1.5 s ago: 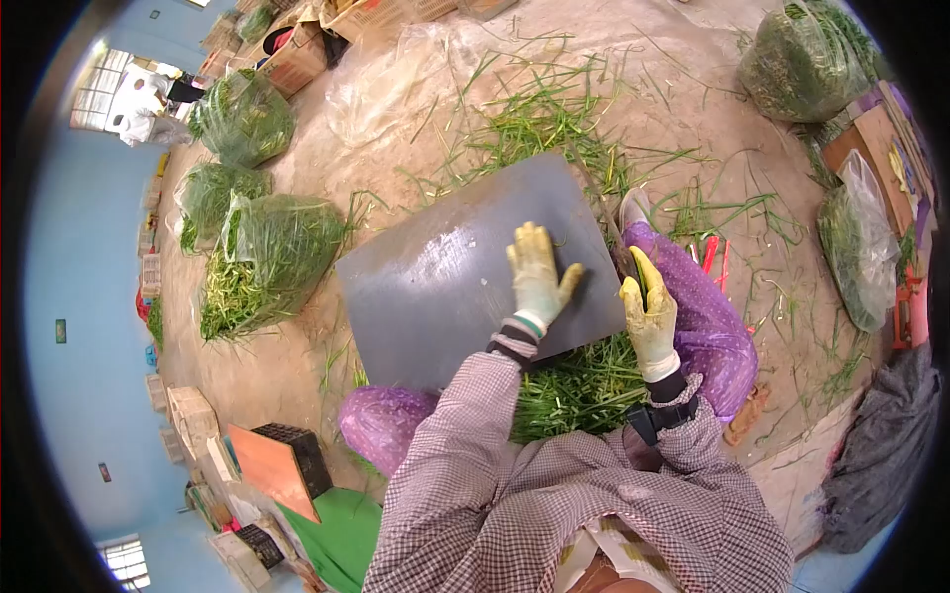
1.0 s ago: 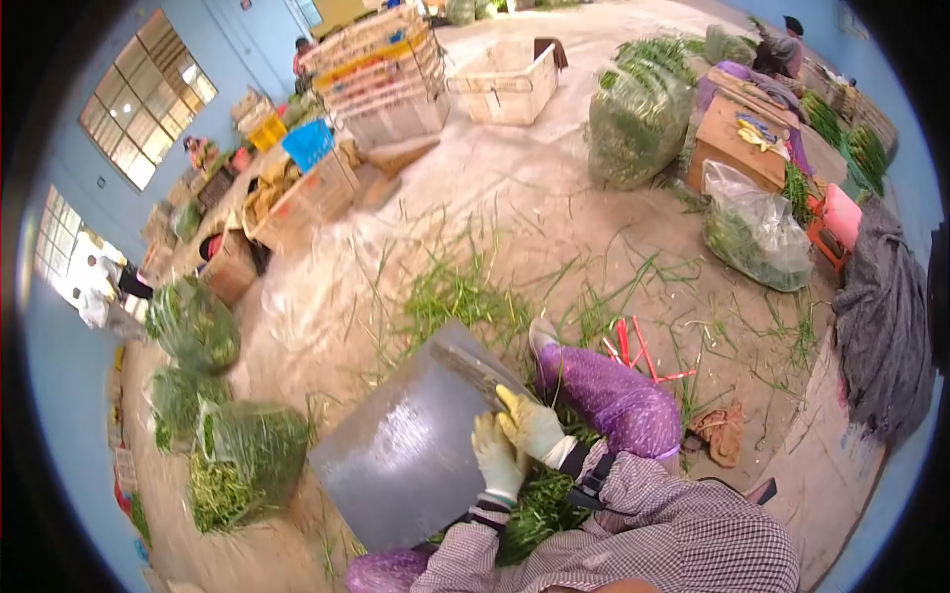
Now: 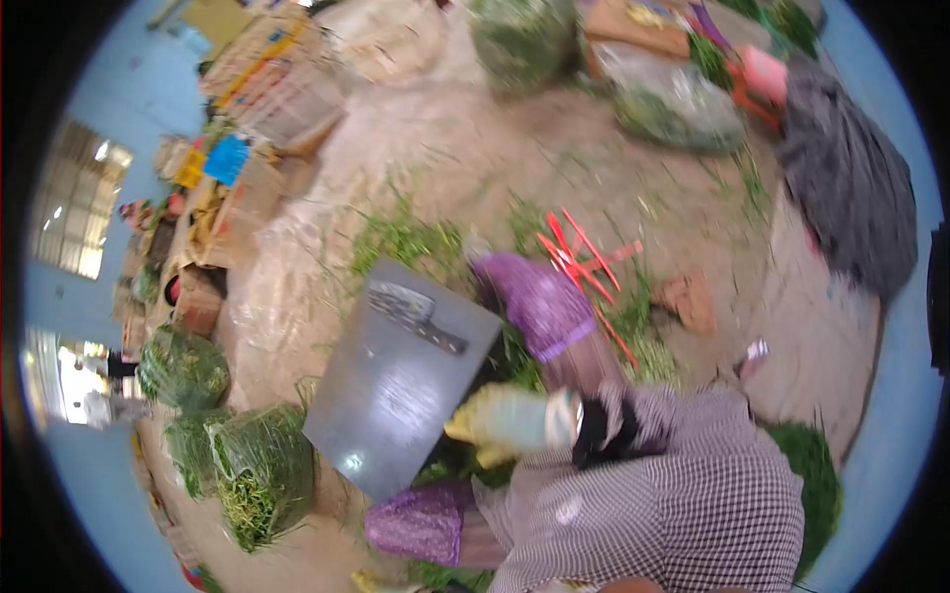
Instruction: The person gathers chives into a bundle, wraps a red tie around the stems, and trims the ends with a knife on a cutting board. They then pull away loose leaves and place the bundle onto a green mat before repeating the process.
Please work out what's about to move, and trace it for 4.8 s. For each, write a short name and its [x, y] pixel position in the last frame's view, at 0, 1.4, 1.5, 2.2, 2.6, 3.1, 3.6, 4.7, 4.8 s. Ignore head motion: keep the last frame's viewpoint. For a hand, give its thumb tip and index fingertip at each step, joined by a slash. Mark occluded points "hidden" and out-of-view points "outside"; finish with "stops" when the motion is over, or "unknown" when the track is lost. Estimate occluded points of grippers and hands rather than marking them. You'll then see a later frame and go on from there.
red tie: [612, 258] [595, 174] [564, 150] [438, 456] [341, 459] [364, 420] stops
smaller bunch of chives: hidden hidden hidden hidden hidden [442, 569] [456, 554] [262, 456] [266, 459]
left hand: [362, 572]/[362, 562] [368, 472]/[369, 453] [391, 442]/[386, 424] [413, 513]/[429, 504] [355, 515]/[356, 498] [470, 559]/[471, 578] [493, 555]/[489, 566] [357, 479]/[333, 471] [361, 470]/[328, 466]
right hand: [486, 461]/[456, 431] [593, 220]/[597, 216] [532, 226]/[537, 217] [352, 457]/[323, 453] [383, 525]/[376, 526] [412, 400]/[385, 394] [406, 449]/[387, 449] [299, 534]/[276, 498] [312, 524]/[282, 479]

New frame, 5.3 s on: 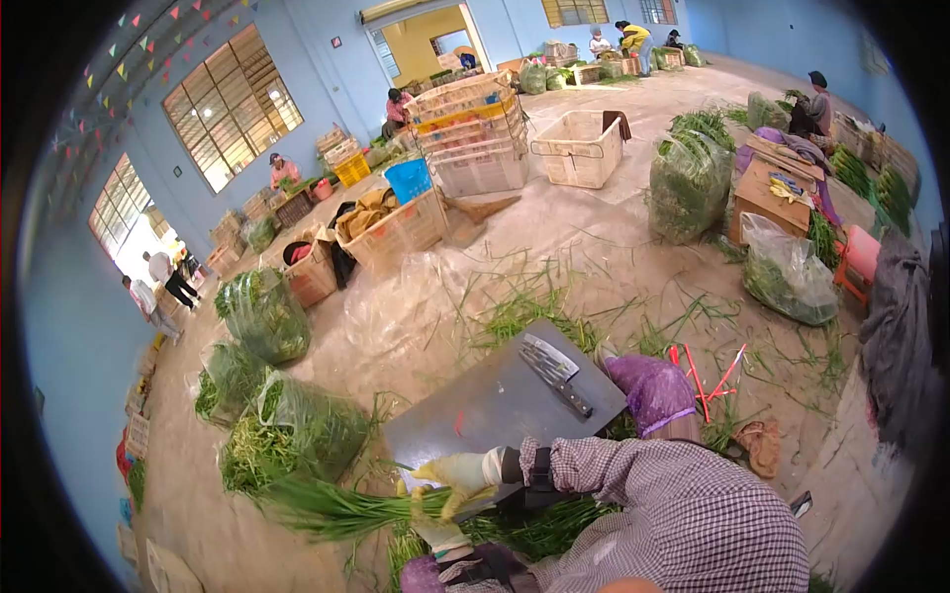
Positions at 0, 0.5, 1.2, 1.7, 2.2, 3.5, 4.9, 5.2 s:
red tie: [459, 424] [459, 424] [473, 431] [495, 439] stops
smaller bunch of chives: [356, 508] [409, 456] [368, 440] [448, 437] [457, 431] stops
larger bunch of chives: hidden hidden hidden outside outside outside [391, 483] [520, 399]
left hand: [422, 494]/[408, 480] [471, 471]/[464, 466] [511, 455]/[500, 440] [441, 530]/[442, 522] outside outside [486, 517]/[476, 502] [567, 493]/[558, 474]
right hand: [450, 518]/[410, 472] [446, 454]/[435, 451] [446, 421]/[415, 405] [488, 427]/[466, 402] [394, 550]/[377, 541] outside [510, 478]/[489, 461] [560, 399]/[537, 377]

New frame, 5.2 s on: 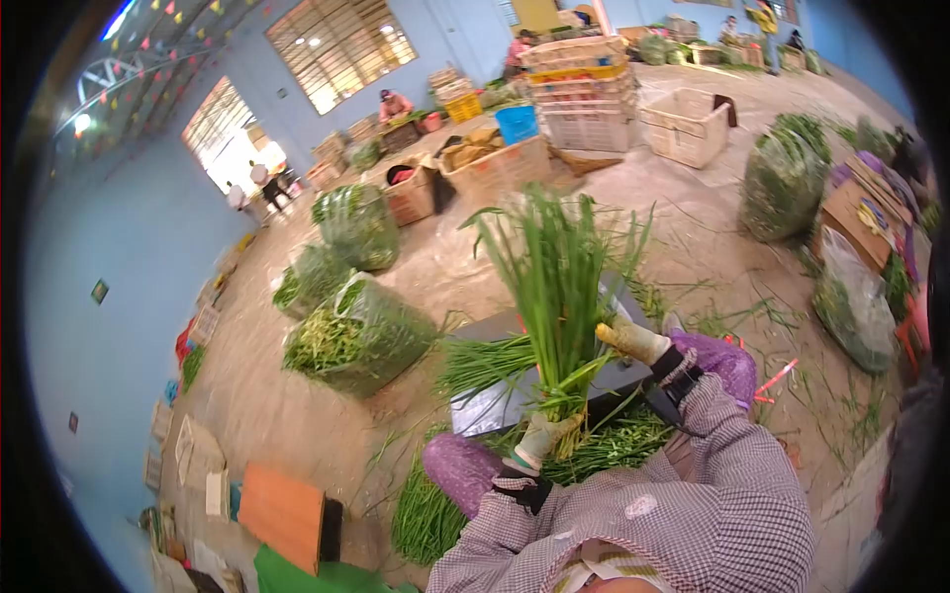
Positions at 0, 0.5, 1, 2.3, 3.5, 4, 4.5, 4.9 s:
larger bunch of chives: [560, 311] [623, 279] [590, 212] [621, 196] [639, 260] [637, 266] [624, 282] [560, 327]
left hand: [579, 417]/[578, 398] [622, 380]/[600, 346] [564, 401]/[561, 393] [566, 350]/[558, 328] [597, 424]/[601, 420] [603, 366]/[597, 361] [588, 355]/[567, 319] [578, 327]/[569, 310]
right hand: [597, 327]/[585, 307] [612, 245]/[599, 237] [579, 202]/[580, 192] [626, 175]/[625, 169] [633, 235]/[629, 229] [629, 241]/[625, 242] [609, 269]/[603, 264] [569, 320]/[573, 277]

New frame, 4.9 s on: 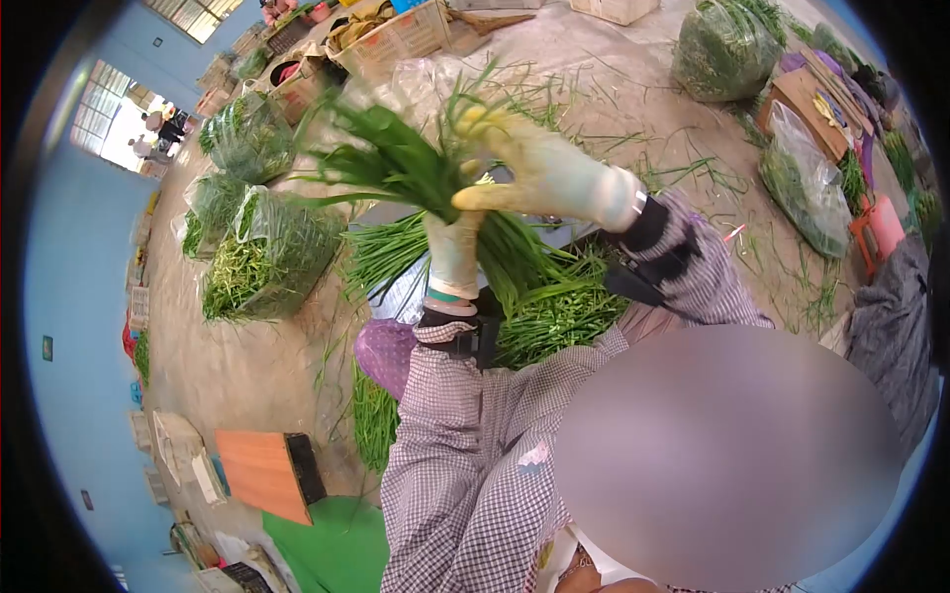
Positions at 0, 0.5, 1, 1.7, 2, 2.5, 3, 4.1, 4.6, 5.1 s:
larger bunch of chives: [453, 200] [406, 231] [424, 265] [391, 310] [381, 324] [371, 347] [377, 336] [401, 326] [350, 340] [371, 335]
left hand: [484, 194]/[471, 173] [414, 212]/[410, 194] [365, 260]/[371, 238] [321, 313]/[317, 281] [311, 331]/[308, 296] [291, 363]/[282, 334] [291, 357]/[279, 328] [319, 330]/[318, 295] [274, 360]/[265, 324] [296, 349]/[288, 312]
right hand: [467, 187]/[467, 131] [521, 248]/[529, 239] [457, 366]/[439, 314] [571, 271]/[567, 266] [561, 273]/[558, 230] [569, 243]/[569, 265] [538, 282]/[538, 290] [518, 301]/[497, 304] [557, 305]/[555, 282] [472, 290]/[465, 282]

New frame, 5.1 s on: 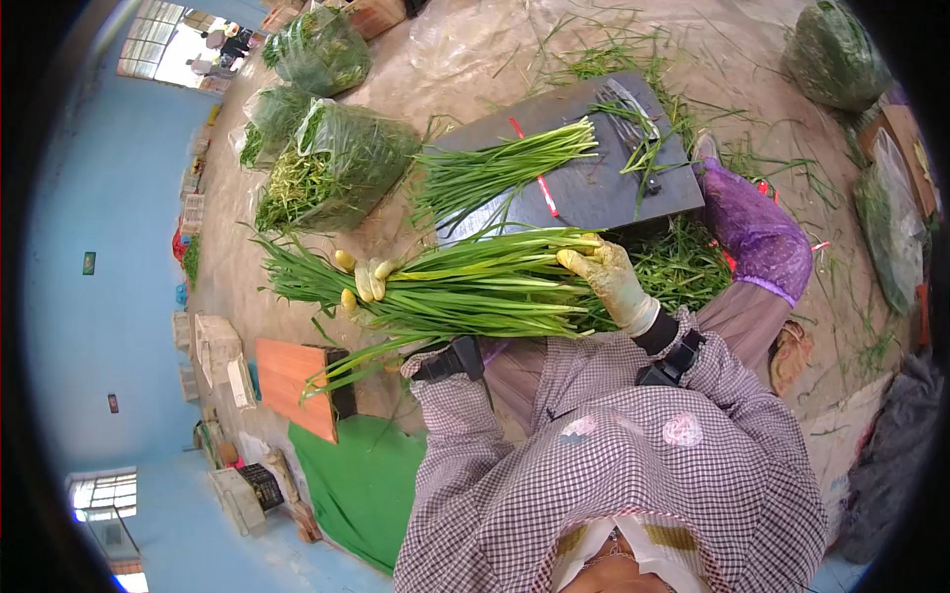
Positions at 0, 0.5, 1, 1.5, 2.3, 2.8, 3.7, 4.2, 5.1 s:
larger bunch of chives: [438, 288] [440, 283] [436, 287] [445, 283] [434, 286] [441, 276] [422, 307] [439, 293] [448, 281]
left hand: [349, 291]/[343, 251] [350, 294]/[346, 255] [343, 291]/[339, 251] [365, 272]/[364, 230] [340, 295]/[333, 251] [346, 289]/[340, 243] [335, 322]/[321, 281] [339, 303]/[331, 258] [361, 286]/[358, 248]
right hand: [561, 255]/[553, 242] [601, 230]/[586, 232] [578, 274]/[572, 255] [530, 242]/[542, 220] [634, 197]/[630, 196] [572, 241]/[554, 234] [605, 248]/[594, 257] [563, 262]/[549, 263] [584, 241]/[566, 265]

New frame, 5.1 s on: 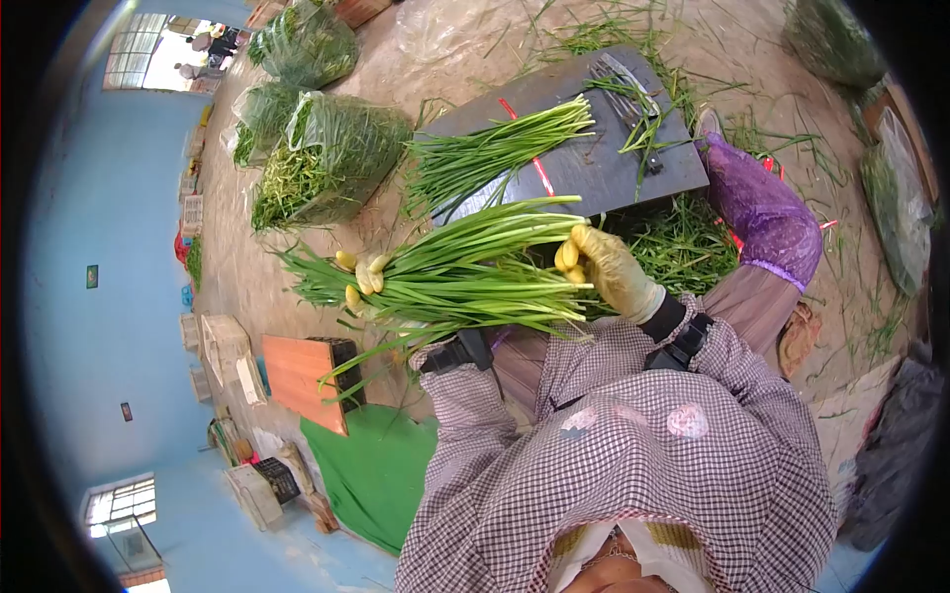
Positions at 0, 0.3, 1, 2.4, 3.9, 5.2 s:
larger bunch of chives: [438, 279] [440, 275] [416, 280] [432, 278] [428, 281] [426, 257]
left hand: [351, 288]/[344, 250] [359, 279]/[356, 240] [327, 302]/[314, 272] [358, 280]/[353, 237] [340, 299]/[329, 268] [354, 289]/[347, 269]
right hand: [580, 230]/[562, 256] [528, 271]/[510, 248] [641, 286]/[648, 278] [536, 271]/[539, 267] [545, 294]/[529, 273] [573, 245]/[563, 249]

